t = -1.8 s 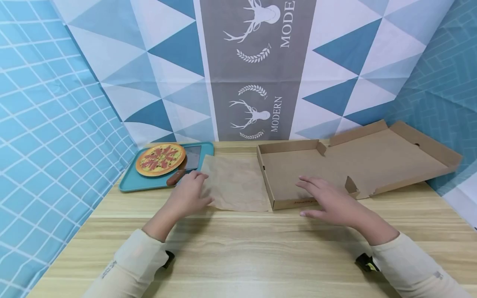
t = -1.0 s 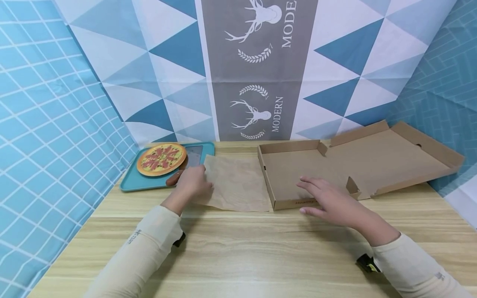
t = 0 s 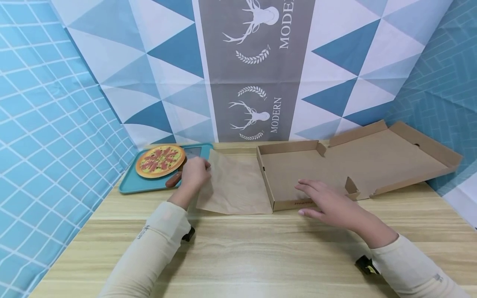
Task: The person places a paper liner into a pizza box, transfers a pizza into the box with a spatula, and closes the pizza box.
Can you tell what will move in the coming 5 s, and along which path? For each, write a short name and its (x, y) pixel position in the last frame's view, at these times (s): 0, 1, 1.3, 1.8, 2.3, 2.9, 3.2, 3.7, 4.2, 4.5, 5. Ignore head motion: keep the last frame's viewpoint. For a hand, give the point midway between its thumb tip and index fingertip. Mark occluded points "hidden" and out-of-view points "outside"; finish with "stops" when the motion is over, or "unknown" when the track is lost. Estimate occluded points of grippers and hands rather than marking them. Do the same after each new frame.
brown paper liner sheet: (234, 183) (229, 176) (221, 167) (218, 156) (227, 151) (259, 158) (266, 160) (276, 160) (290, 162) (294, 165) (295, 160)
left hand: (203, 170) (197, 157) (188, 150) (182, 142) (189, 138) (212, 147) (219, 152) (228, 156) (243, 162) (249, 164) (251, 162)

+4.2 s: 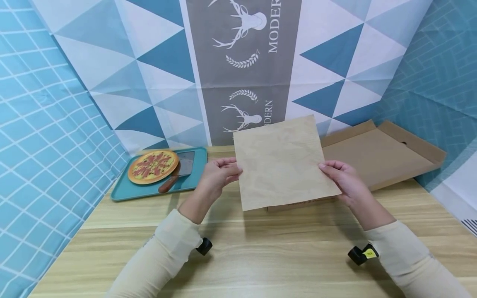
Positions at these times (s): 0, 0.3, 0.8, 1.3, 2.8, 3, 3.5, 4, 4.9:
brown paper liner sheet: (282, 163) (289, 166) (290, 161) (282, 161) (290, 168) (293, 167) (301, 171) (299, 175) (300, 175)
left hand: (235, 165) (242, 166) (243, 165) (241, 162) (256, 163) (261, 161) (264, 167) (256, 170) (276, 188)
right hand: (318, 165) (323, 165) (333, 165) (342, 170) (344, 191) stops

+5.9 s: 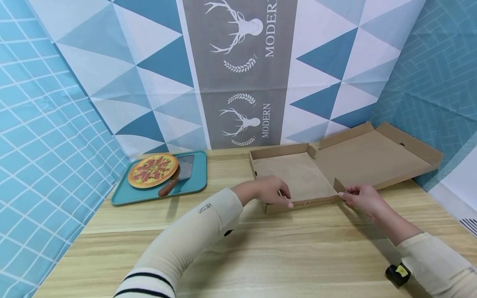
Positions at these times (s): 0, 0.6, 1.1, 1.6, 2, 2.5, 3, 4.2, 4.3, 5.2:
left hand: (286, 205) (276, 204) (274, 196) (250, 197) (225, 201) (200, 194) (183, 190) (156, 174) (155, 174) (138, 171)
right hand: (343, 194) (337, 192) (325, 184) (298, 186) (286, 190) (264, 196) (230, 200) (156, 194) stops

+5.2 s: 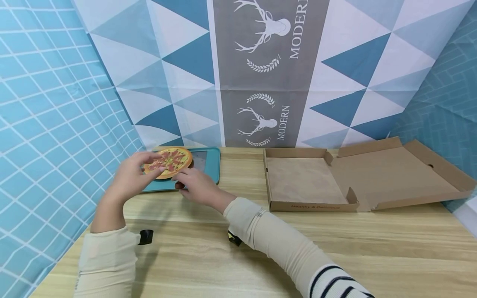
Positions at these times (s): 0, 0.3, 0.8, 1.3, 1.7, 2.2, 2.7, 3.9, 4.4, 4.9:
metal spatula with wooden handle: (197, 164) (197, 164) (197, 161) (199, 159) (201, 162) (206, 165) (203, 167) (193, 168) (223, 172) (221, 173)
left hand: (157, 163) (154, 163) (156, 165) (159, 166) (192, 169) (219, 174) (221, 175) (225, 170) (223, 175) (210, 174)
right hand: (169, 187) (173, 187) (186, 174) (199, 163) (211, 165) (223, 177) (227, 178) (233, 175) (235, 175) (238, 169)

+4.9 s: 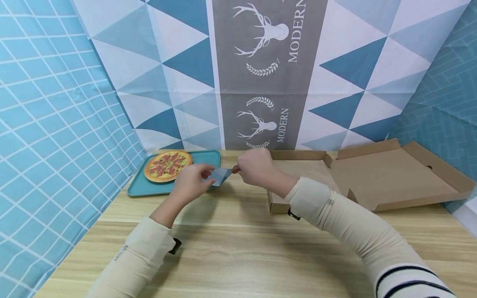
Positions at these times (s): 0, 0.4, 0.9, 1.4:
metal spatula with wooden handle: (222, 175) (214, 176) (210, 176) (209, 177)
left hand: (210, 176) (192, 175) (176, 176) (153, 173)

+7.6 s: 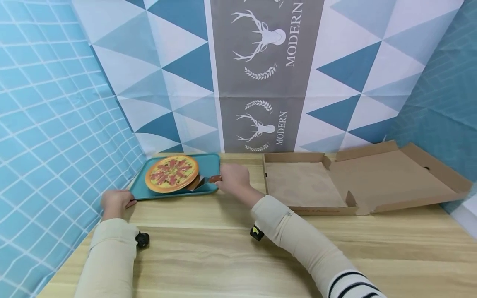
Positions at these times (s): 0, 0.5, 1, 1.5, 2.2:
round toy pizza: (172, 173) (178, 172) (189, 169) (199, 173) (214, 179)
metal spatula with wooden handle: (203, 181) (210, 180) (222, 178) (234, 182) (250, 189)
right hand: (216, 184) (226, 184) (241, 182) (256, 187) (275, 193)

